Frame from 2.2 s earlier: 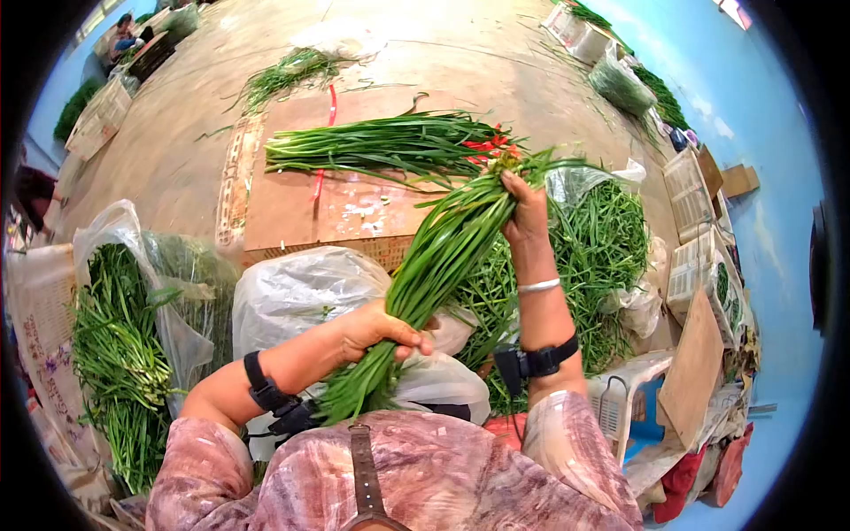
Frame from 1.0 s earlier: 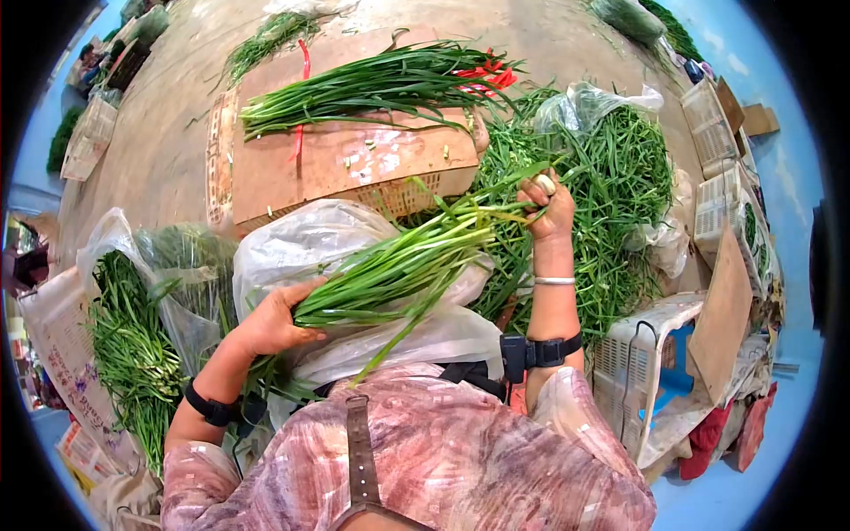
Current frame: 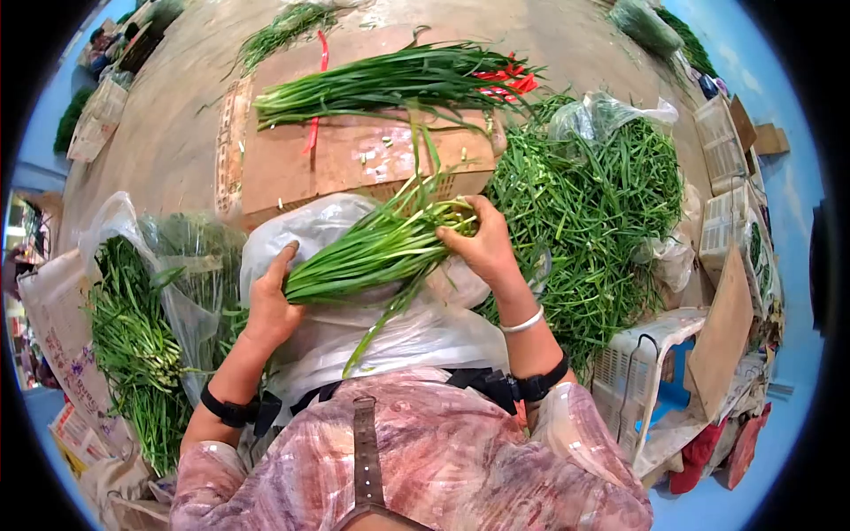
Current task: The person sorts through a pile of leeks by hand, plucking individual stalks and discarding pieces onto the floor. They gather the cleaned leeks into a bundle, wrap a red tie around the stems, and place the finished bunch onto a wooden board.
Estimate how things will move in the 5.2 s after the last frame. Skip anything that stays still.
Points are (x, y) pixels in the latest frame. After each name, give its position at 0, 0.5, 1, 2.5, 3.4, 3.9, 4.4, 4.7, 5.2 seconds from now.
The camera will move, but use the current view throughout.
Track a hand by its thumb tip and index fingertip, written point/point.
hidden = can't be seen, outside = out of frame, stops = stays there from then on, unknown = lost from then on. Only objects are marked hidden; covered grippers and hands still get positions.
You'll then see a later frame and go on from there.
bunch of green leeks: (361, 259) (366, 254) (379, 255) (371, 255) (373, 259) (373, 257) (376, 261) (375, 264) (375, 272)
left hand: (307, 284)/(299, 241) (312, 279)/(308, 243) (321, 290)/(327, 246) (324, 288)/(323, 247) (322, 290)/(321, 251) (323, 290)/(322, 251) (322, 294)/(325, 251) (319, 298)/(336, 257) (317, 297)/(333, 258)
right hand: (439, 224)/(456, 198) (440, 211)/(458, 191) (479, 200)/(484, 192) (446, 206)/(455, 195) (560, 199)/(556, 204) (488, 187)/(481, 183) (465, 188)/(465, 191) (533, 176)/(544, 171) (459, 215)/(465, 209)

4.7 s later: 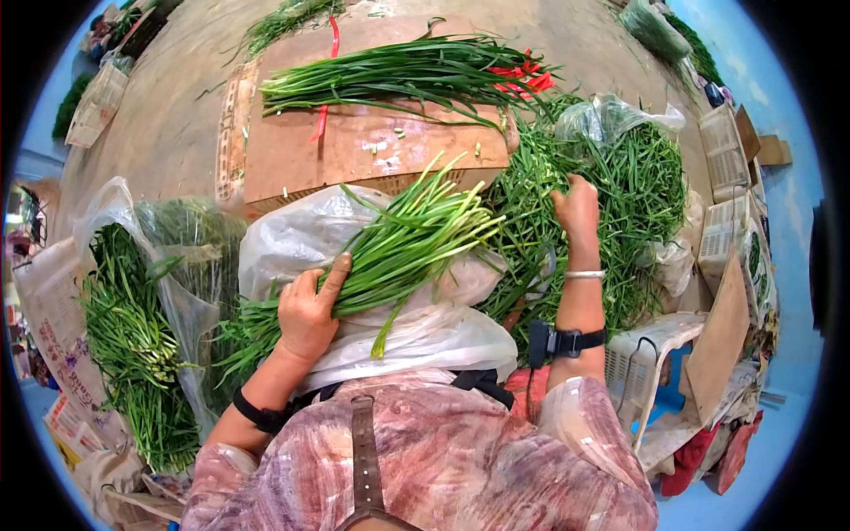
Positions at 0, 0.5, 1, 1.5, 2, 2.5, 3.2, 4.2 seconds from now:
bunch of green leeks: (385, 259) (385, 267) (381, 263) (371, 254) (373, 252) stops
left hand: (325, 292)/(346, 251) (323, 292)/(342, 252) (319, 290)/(328, 245) (323, 285)/(318, 247) stops
right hand: (546, 176)/(557, 171) (472, 212)/(478, 206) (550, 219)/(557, 210) (468, 207)/(474, 189) (480, 194)/(483, 195) (479, 191)/(487, 181) (486, 191)/(494, 191) (475, 208)/(478, 197)

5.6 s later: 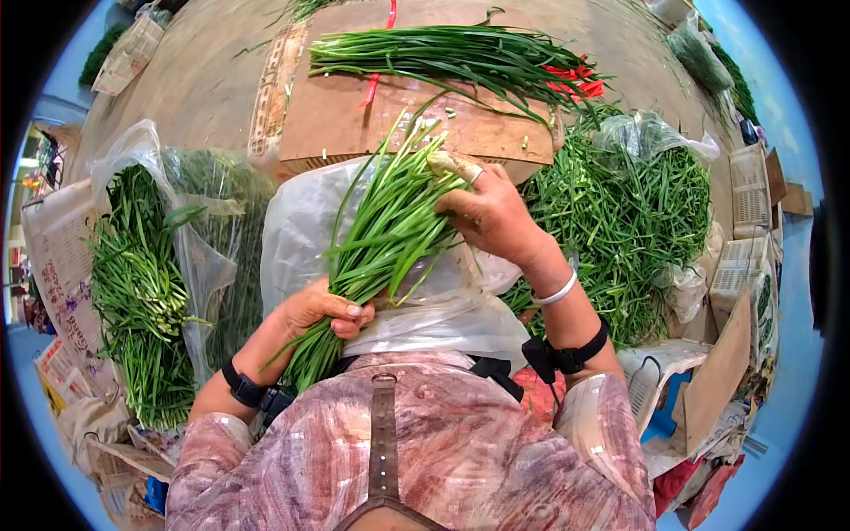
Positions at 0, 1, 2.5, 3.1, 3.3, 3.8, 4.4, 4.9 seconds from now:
left hand: (356, 308)/(383, 288) (352, 303)/(388, 295) (341, 307)/(377, 282) (349, 306)/(378, 286) (349, 307)/(376, 287) (351, 305)/(375, 293) (362, 317)/(377, 292) (364, 327)/(368, 297)
right hand: (459, 213)/(442, 195) (508, 181)/(488, 186) (501, 183)/(500, 180) (466, 225)/(485, 195) (469, 213)/(481, 190) (569, 177)/(560, 188) (533, 197)/(543, 177) (471, 177)/(464, 176)

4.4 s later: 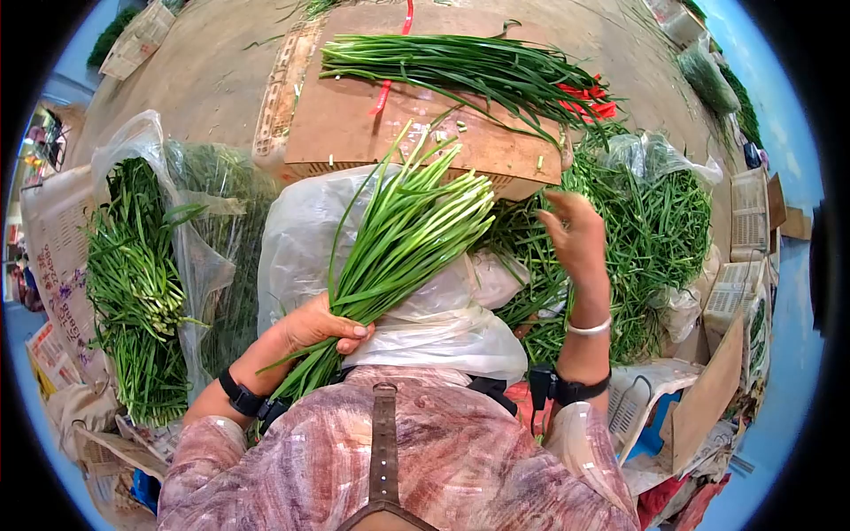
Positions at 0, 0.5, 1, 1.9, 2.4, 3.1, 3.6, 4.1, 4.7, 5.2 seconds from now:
bunch of green leeks: (390, 247) (392, 257) (398, 259) (408, 262) (415, 267) (429, 286) (432, 314) (429, 307) (397, 267) (392, 270)
left hand: (364, 330)/(378, 305) (365, 340)/(370, 310) (372, 340)/(371, 315) (370, 338)/(378, 301) (367, 339)/(379, 299) (375, 345)/(386, 300) (374, 347)/(390, 302) (346, 315)/(377, 273) (322, 279)/(350, 243) (323, 278)/(356, 247)
right hand: (540, 218)/(550, 199) (481, 197)/(474, 195) (477, 207)/(473, 187) (467, 204)/(476, 184) (530, 169)/(526, 174) (549, 195)/(556, 177) (535, 292)/(519, 275) (549, 293)/(550, 286) (569, 223)/(568, 215) (479, 249)/(477, 224)

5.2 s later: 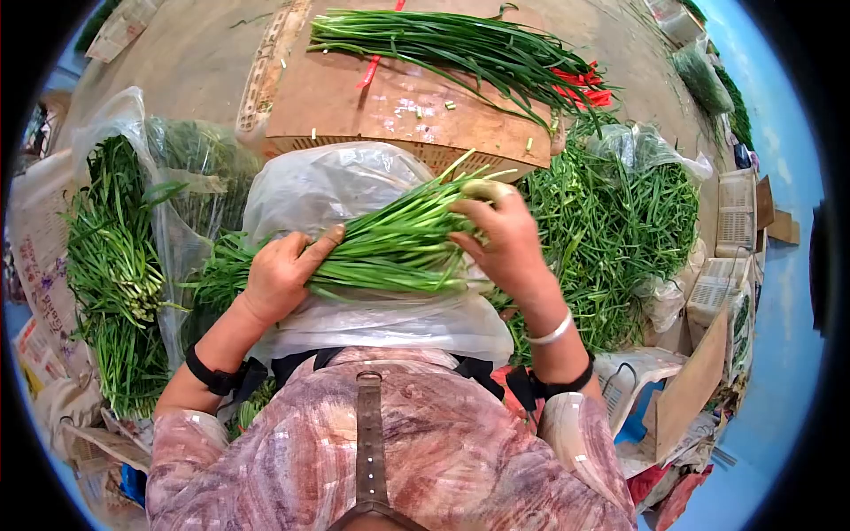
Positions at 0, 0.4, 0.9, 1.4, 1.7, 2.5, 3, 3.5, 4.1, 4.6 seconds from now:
bunch of green leeks: (379, 250) (380, 250) (377, 247) (279, 213) (524, 183) (455, 91) (478, 88) (474, 78) (465, 84) (463, 82)
left hand: (306, 257)/(341, 225) (307, 259)/(342, 226) (301, 259)/(339, 223) (300, 208)/(364, 150) (430, 273)/(771, 221) (470, 148)/(488, 150) (511, 144)/(524, 140) (476, 125)/(518, 143) (459, 129)/(509, 146) (475, 155)/(502, 156)
right hand: (469, 229)/(468, 202) (474, 221)/(474, 214) (544, 244)/(561, 214) (346, 226)/(342, 194) (510, 106)/(502, 76) (473, 51)/(470, 68) (478, 231)/(478, 213) (562, 297)/(566, 272) (531, 146)/(529, 145) (527, 134)/(519, 139)

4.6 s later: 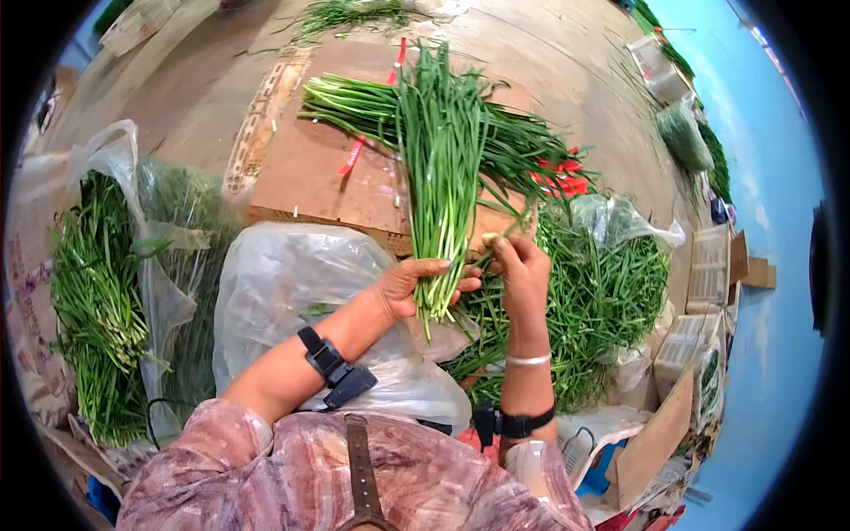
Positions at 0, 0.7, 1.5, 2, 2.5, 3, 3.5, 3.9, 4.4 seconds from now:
left hand: (445, 257)/(471, 254) (457, 258)/(462, 260) (431, 230)/(465, 238) (437, 229)/(470, 244) (451, 236)/(460, 258) (449, 233)/(460, 249) (452, 239)/(461, 252) (440, 232)/(466, 245) (439, 232)/(464, 245)
right hand: (497, 235)/(489, 237) (540, 318)/(538, 311) (460, 230)/(470, 234) (464, 237)/(471, 232) (434, 277)/(435, 265) (423, 306)/(419, 299) (479, 202)/(478, 204) (467, 196)/(471, 196) (477, 206)/(485, 205)

